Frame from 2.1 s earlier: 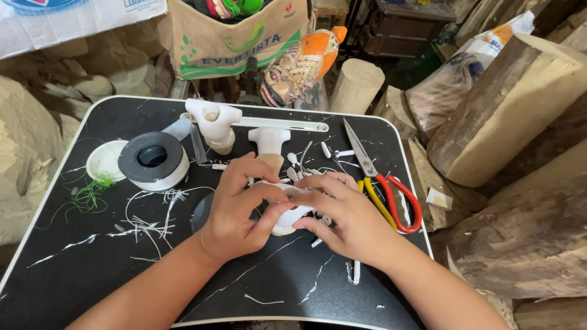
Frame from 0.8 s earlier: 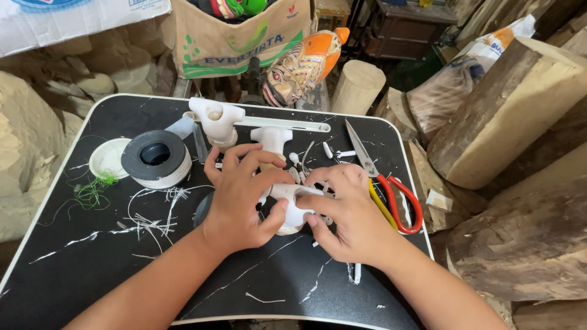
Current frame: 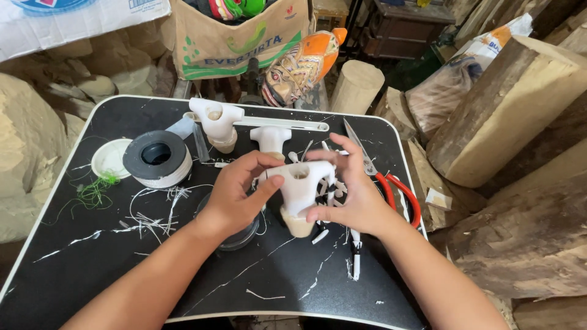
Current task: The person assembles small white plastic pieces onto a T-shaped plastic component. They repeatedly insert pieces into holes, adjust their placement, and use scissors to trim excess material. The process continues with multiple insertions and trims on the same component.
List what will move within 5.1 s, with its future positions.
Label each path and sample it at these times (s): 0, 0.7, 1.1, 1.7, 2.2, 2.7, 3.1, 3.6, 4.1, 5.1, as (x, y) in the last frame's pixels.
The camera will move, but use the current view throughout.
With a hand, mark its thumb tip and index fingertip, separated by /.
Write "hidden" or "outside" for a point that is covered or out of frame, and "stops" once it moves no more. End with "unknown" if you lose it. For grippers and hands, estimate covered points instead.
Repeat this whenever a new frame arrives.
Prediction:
white T-shaped puppet torso with tan base: (299, 194) (301, 223) (296, 211) (294, 199) (296, 210) stops
small white peg piece: hidden hidden hidden hidden hidden (320, 175) (325, 180) (323, 159) (334, 176) (320, 201)
left hand: (280, 177)/(282, 164) (277, 176)/(289, 178) (292, 200)/(295, 177) (286, 190)/(292, 161) (284, 196)/(294, 169) (290, 202)/(296, 185) (298, 209)/(300, 188) (296, 205)/(300, 192) (294, 208)/(298, 195) (291, 200)/(292, 190)
right hand: (304, 219)/(330, 135) (320, 247)/(312, 157) (304, 237)/(306, 154) (324, 196)/(328, 131) (332, 199)/(321, 188) (335, 179)/(323, 171) (341, 172)/(321, 161) (328, 177)/(323, 156) (327, 187)/(333, 175) (329, 209)/(323, 202)

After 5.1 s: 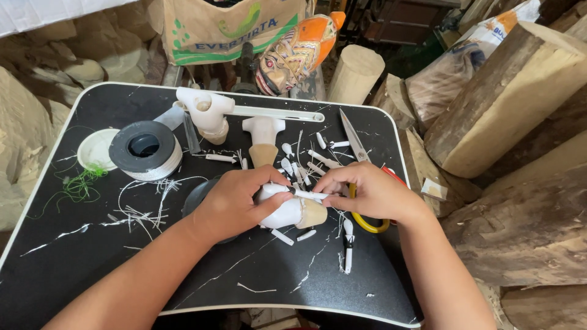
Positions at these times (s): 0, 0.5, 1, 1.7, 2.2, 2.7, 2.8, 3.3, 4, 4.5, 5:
white T-shaped puppet torso with tan base: (289, 210) (287, 208) (285, 205) (284, 199) (282, 189) stops
small white peg piece: (314, 196) (310, 191) (317, 180) (316, 172) (316, 176) (307, 221) (306, 218) (306, 220) (302, 222) (308, 217) (299, 219)
white puppet limb with black binding: (282, 237) (282, 237) (282, 237) (282, 237) (289, 227) (295, 219) (294, 217) (293, 219) (292, 223) (294, 219) (293, 218)
left hand: (284, 196)/(284, 185) (282, 189)/(282, 178) (282, 188)/(281, 175) (276, 180)/(270, 146) (298, 228)/(278, 229) (293, 222)/(292, 216) (292, 221)/(289, 217) (287, 222)/(291, 212) (287, 225)/(297, 202) (287, 225)/(302, 194) (291, 220)/(304, 194)
right hand: (322, 205)/(316, 197) (322, 198)/(309, 188) (318, 190)/(310, 179) (317, 182)/(312, 172) (320, 185)/(317, 172) (310, 226)/(308, 223) (308, 221)/(308, 219) (308, 224)/(312, 225) (303, 224)/(314, 226) (307, 223)/(314, 218) (305, 221)/(308, 220)

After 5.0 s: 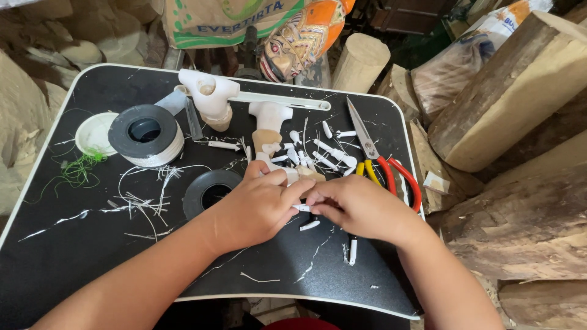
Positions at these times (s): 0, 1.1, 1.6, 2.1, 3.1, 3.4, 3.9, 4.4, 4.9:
white T-shaped puppet torso with tan base: (290, 174) (290, 174) (290, 174) (285, 180) (277, 183) stops
spool of black thread: (214, 196) (214, 196) (214, 196) (200, 194) (168, 176) (160, 172) (171, 183) stops
white puppet limb with black binding: (297, 207) (294, 209) (288, 216) stops
left hand: (296, 209)/(309, 183) (298, 219)/(308, 188) (275, 205)/(292, 188) (291, 225)/(265, 216) (207, 208)/(219, 162) (226, 172)/(227, 152) (242, 140)/(257, 140) (278, 174)/(284, 177) (287, 187)/(296, 163)
right hand: (311, 211)/(314, 210) (314, 212)/(320, 206) (299, 212)/(296, 204) (306, 201)/(301, 166) (302, 204)/(291, 168) (301, 204)/(291, 168) (299, 205)/(289, 167) (292, 211)/(290, 159) (309, 181)/(308, 174)

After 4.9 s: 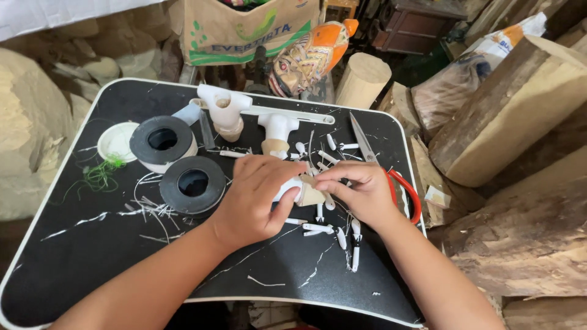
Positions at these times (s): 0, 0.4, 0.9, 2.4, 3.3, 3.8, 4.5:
left hand: (297, 190)/(306, 168) (313, 202)/(313, 176) (316, 226)/(319, 229) (316, 215)/(320, 204) (288, 189)/(309, 174) (291, 185)/(304, 182) (310, 208)/(326, 198)
right hand: (317, 187)/(316, 180) (315, 184)/(314, 177) (345, 144)/(345, 143) (375, 174)/(365, 160) (324, 186)/(327, 192) (336, 180)/(324, 173) (344, 162)/(339, 157)

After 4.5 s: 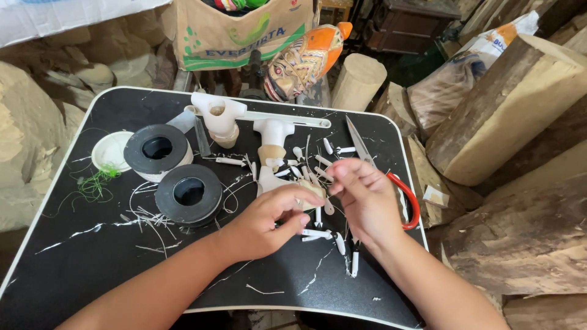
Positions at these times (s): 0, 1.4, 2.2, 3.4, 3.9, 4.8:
left hand: (306, 216)/(322, 204) (305, 212)/(305, 211) (307, 213)/(304, 221) (290, 190)/(295, 198) (286, 190)/(296, 198) (298, 196)/(300, 203)
right hand: (340, 167)/(334, 162) (303, 220)/(313, 197) (307, 216)/(309, 214) (306, 199)/(300, 183) (322, 194)/(317, 202) (307, 210)/(305, 160)

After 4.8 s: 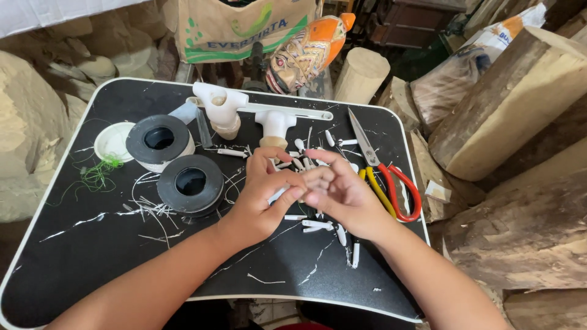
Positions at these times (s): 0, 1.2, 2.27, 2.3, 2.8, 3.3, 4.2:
white puppet limb with black binding: (294, 217) (294, 217) (297, 214) (298, 215) (304, 213) (303, 213) (301, 199)
left hand: (300, 185)/(301, 193) (297, 211)/(299, 206) (293, 208)/(287, 220) (293, 208)/(288, 219) (298, 214)/(290, 215) (295, 208)/(281, 223) (290, 201)/(282, 206)
right hand: (308, 200)/(306, 150) (319, 176)/(319, 177) (321, 231)/(330, 233) (321, 230)/(331, 232) (316, 223)/(327, 224) (314, 222)/(320, 226) (306, 176)/(305, 173)

